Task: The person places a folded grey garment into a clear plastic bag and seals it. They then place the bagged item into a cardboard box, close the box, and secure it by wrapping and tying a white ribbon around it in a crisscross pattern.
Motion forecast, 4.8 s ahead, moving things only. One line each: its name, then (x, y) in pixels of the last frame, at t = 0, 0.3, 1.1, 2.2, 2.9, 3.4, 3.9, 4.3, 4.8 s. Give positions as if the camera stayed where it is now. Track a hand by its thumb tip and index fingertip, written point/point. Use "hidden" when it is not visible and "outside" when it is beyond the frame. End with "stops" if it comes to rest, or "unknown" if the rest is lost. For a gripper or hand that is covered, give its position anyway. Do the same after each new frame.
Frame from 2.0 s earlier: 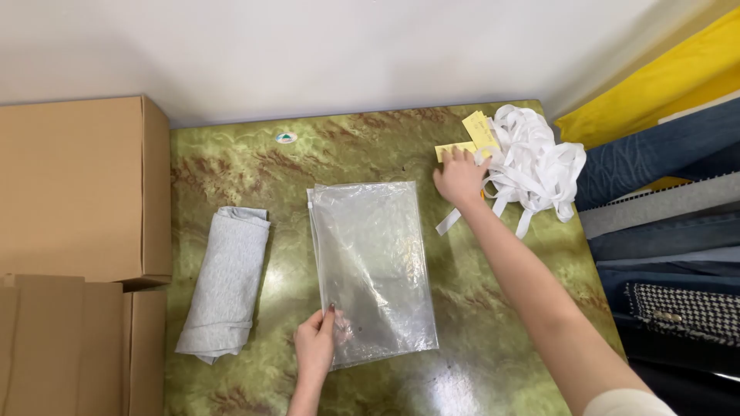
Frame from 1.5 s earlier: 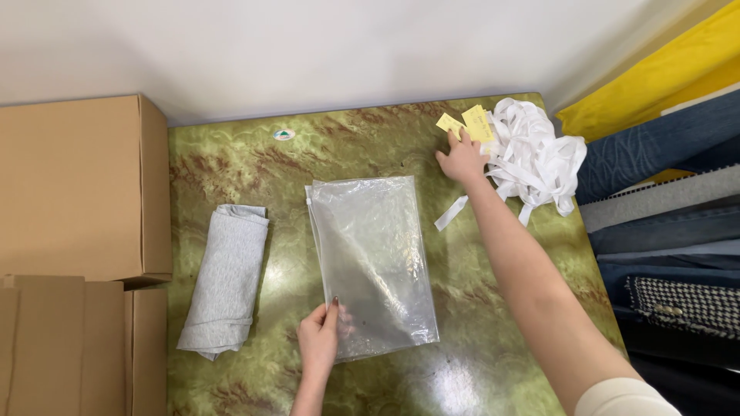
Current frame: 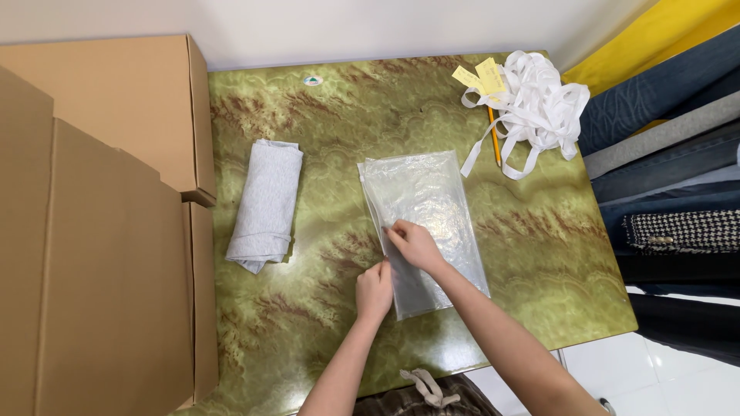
clear plastic zip bag: (424, 231) (415, 233) (415, 237) (450, 228) (470, 234) (474, 228) stops
left hand: (387, 260)/(395, 275) (372, 261)/(365, 240) (378, 244)/(367, 216) (388, 248)/(377, 221) (388, 249)/(378, 223) (385, 253)/(377, 227) (387, 257)/(381, 230) (388, 262)/(387, 235) (378, 182)/(372, 189)
right hand: (387, 233)/(390, 238) (377, 192)/(382, 169) (372, 185)/(375, 177) (530, 175)/(544, 173) (428, 245)/(437, 210) (427, 236)/(433, 213) (367, 219)/(386, 218) (382, 215)/(390, 218) (384, 215)/(393, 222)

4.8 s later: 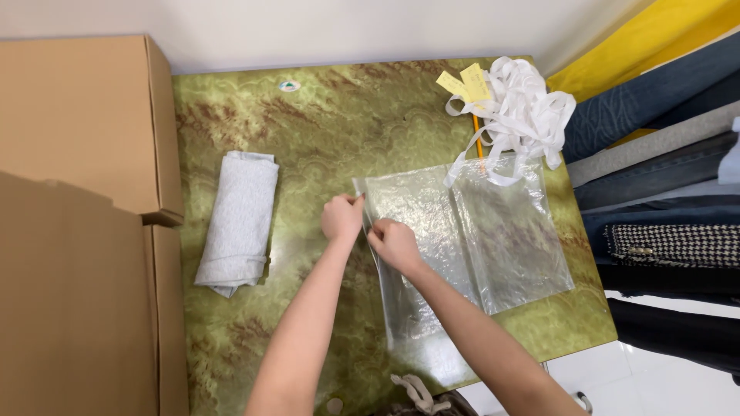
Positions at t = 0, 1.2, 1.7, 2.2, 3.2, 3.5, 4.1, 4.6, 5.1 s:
clear plastic zip bag: (465, 245) (464, 249) (464, 253) (471, 261) (465, 254) (467, 255) (465, 252) (466, 251) (460, 257)
folded grey garment: (239, 222) (239, 222) (239, 222) (239, 222) (250, 229) (299, 279) (313, 285) (351, 306) (375, 279)
left hand: (363, 197)/(357, 203) (370, 253)/(355, 231) (369, 274)/(369, 248) (387, 293)/(368, 248) (258, 237)/(223, 233) (306, 285)/(267, 266) (328, 286)/(304, 273) (361, 308)/(343, 281) (385, 274)/(368, 252)
right hand: (370, 234)/(379, 240) (369, 232)/(382, 239) (372, 247)/(386, 255) (430, 255)/(434, 269) (403, 247)/(410, 259) (400, 250)/(409, 261) (397, 252)/(405, 260) (400, 252)/(405, 259) (383, 273)/(394, 278)

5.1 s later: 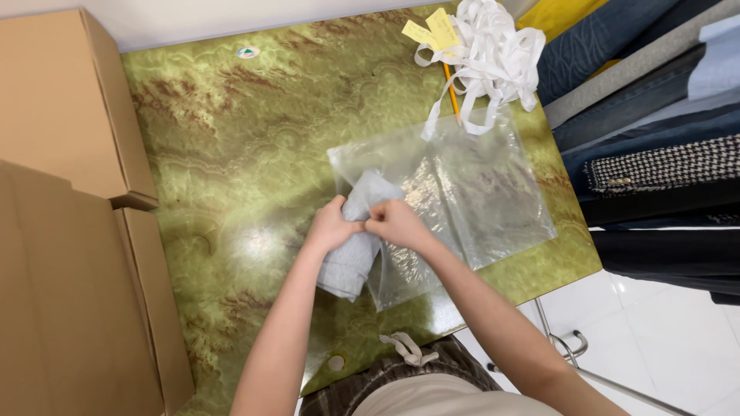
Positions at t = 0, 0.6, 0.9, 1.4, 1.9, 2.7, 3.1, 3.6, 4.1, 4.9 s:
clear plastic zip bag: (442, 202) (445, 198) (446, 199) (458, 191) (474, 173) (455, 201) (453, 200) (452, 197) (454, 193) (443, 188)
folded grey garment: (360, 233) (392, 211) (403, 213) (463, 187) (513, 163) (502, 164) stops
left hand: (370, 228)/(351, 211) (401, 219)/(373, 211) (410, 226)/(382, 218) (474, 197)/(463, 193) (514, 173)/(507, 164) (339, 164)/(321, 169) (333, 178)/(323, 180) (332, 162)/(328, 164) (339, 156)/(336, 157) (362, 284)/(361, 284)
right hand: (368, 228)/(380, 232) (380, 253)/(400, 262) (379, 270)/(394, 279) (402, 261)/(415, 272) (436, 253)/(450, 255) (380, 200)/(382, 204) (333, 161)/(333, 152) (333, 154)/(335, 154) (333, 146)/(334, 147) (339, 104)/(343, 105)

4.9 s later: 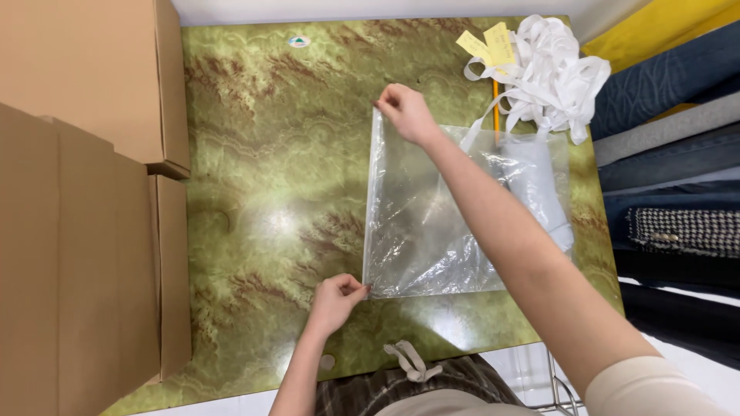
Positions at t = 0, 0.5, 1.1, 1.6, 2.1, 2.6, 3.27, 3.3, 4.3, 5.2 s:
clear plastic zip bag: (468, 210) (453, 216) (489, 209) (535, 206) (540, 209) (531, 205) (529, 205) (529, 205) (534, 210) (567, 235)
folded grey garment: (536, 199) (536, 199) (536, 199) (536, 199) (536, 199) (536, 199) (536, 199) (536, 199) (536, 199) (576, 224)
left hand: (367, 292)/(367, 291) (372, 251)/(366, 261) (454, 241)/(455, 242) (622, 258)/(607, 253) (567, 181)/(573, 150) (565, 176)/(573, 145) (565, 176)/(567, 146) (566, 176)/(567, 146) (576, 178)/(571, 150) (557, 243)/(554, 228)
right hand: (378, 107)/(382, 109) (458, 225)/(477, 205) (518, 215)/(498, 209) (580, 204)/(581, 206) (564, 193)/(593, 172) (552, 193)/(582, 171) (548, 193)/(573, 173) (548, 193)/(574, 173) (563, 199)/(577, 177) (625, 225)/(626, 219)

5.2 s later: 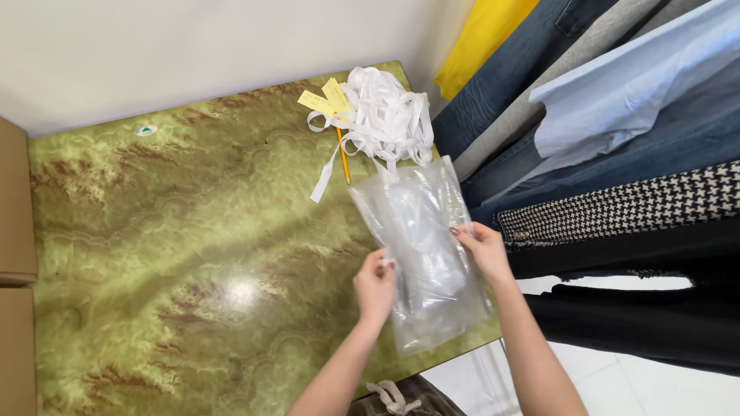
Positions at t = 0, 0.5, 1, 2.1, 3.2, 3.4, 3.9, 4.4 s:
clear plastic zip bag: (422, 254) (425, 260) (392, 254) stops
folded grey garment: (423, 243) (431, 251) (405, 247) stops
brown cardboard box with hinged lid: (12, 202) (12, 202) (12, 202) (44, 183) (250, 176) (238, 194) (224, 196) (225, 209)
left hand: (392, 267)/(387, 253) (356, 268)/(343, 257) (154, 319)/(140, 307) (120, 330)/(87, 313) (68, 270)/(82, 270) (55, 305)/(74, 306) (34, 316)/(67, 319) (11, 328)/(38, 367)
right hand: (452, 236)/(453, 229) (427, 216)/(446, 195) (189, 245)/(185, 239) outside/(5, 243) (282, 213)/(291, 221) (267, 228)/(283, 227) (239, 236)/(270, 239) (222, 252)/(269, 260)

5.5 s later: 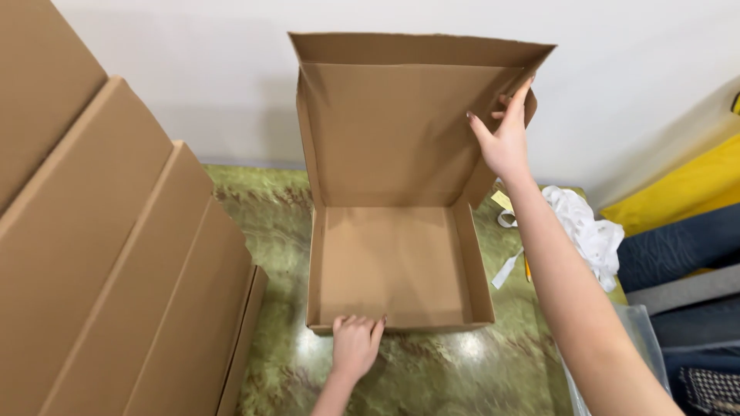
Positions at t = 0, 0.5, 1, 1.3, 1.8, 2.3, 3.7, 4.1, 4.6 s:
clear plastic zip bag: (634, 352) (634, 352) (634, 352) (627, 375) (637, 383) (624, 387) (392, 265) stops
folded grey garment: (608, 365) (608, 365) (608, 365) (622, 373) (620, 375) (613, 383) (383, 264) stops
left hand: (384, 320)/(373, 338) (375, 336)/(365, 356) (500, 315)/(504, 317) (571, 313)/(541, 295) (553, 353)/(551, 360) (595, 337)/(550, 327) (332, 214)/(318, 201) (327, 137)/(309, 145) (311, 188)/(311, 193)
right hand: (471, 114)/(533, 78) (469, 108)/(514, 71) (665, 379)/(674, 366) outside outside outside (464, 230)/(485, 211) (487, 135)/(494, 136) (497, 191)/(498, 202)

